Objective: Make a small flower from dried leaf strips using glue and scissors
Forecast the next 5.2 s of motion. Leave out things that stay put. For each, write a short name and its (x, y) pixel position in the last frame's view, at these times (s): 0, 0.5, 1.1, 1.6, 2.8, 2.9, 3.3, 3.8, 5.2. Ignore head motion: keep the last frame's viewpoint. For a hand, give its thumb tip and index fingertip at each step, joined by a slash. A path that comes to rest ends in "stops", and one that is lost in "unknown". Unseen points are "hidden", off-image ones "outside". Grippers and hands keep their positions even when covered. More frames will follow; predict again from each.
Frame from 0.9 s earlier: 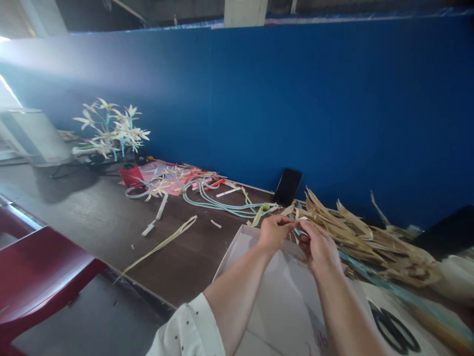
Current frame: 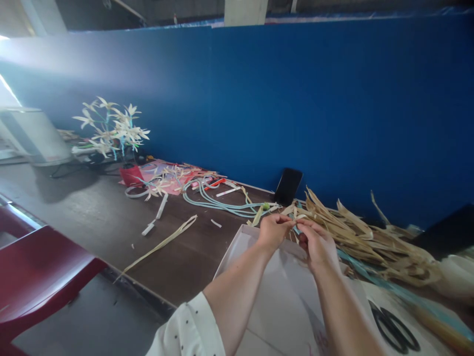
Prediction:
right hand: (297, 224)/(297, 220) (297, 225)/(297, 221) (301, 225)/(302, 219) (298, 221)/(297, 217) (301, 220)/(299, 221) (300, 220)/(298, 221) (305, 221)/(307, 217) (327, 215)/(328, 211) (313, 233)/(311, 237)

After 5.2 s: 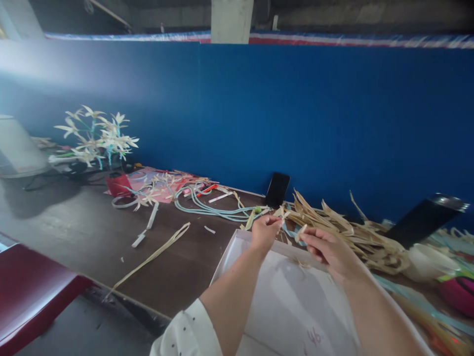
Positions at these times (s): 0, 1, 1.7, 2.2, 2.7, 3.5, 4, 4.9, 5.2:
small dried-leaf flower: (284, 216) (288, 218) (293, 223) (292, 219) (296, 222) stops
small dried-leaf petal piece: (301, 233) (299, 227) (297, 224) hidden hidden hidden hidden hidden hidden
left hand: (284, 220)/(282, 221) (289, 221)/(285, 222) (294, 228)/(289, 229) (292, 224)/(287, 226) (294, 228)/(290, 229) stops
right hand: (301, 233)/(300, 236) (304, 228)/(302, 226) (303, 227)/(300, 224) (304, 226)/(302, 226) (298, 227)/(296, 227) (301, 226)/(300, 225) (300, 227)/(298, 227) (299, 229)/(299, 229) (299, 229)/(300, 231)

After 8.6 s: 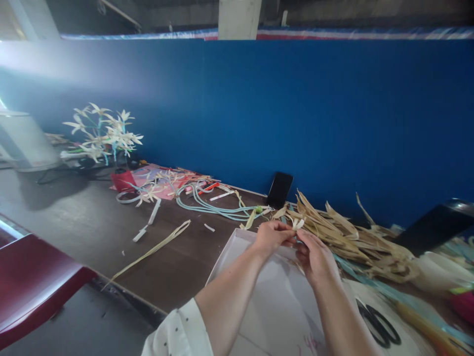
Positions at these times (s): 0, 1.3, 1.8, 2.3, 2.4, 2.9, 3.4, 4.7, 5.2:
yellow hot glue gun: (429, 331) hidden hidden (351, 247) (336, 243) (335, 245) (331, 247) stops

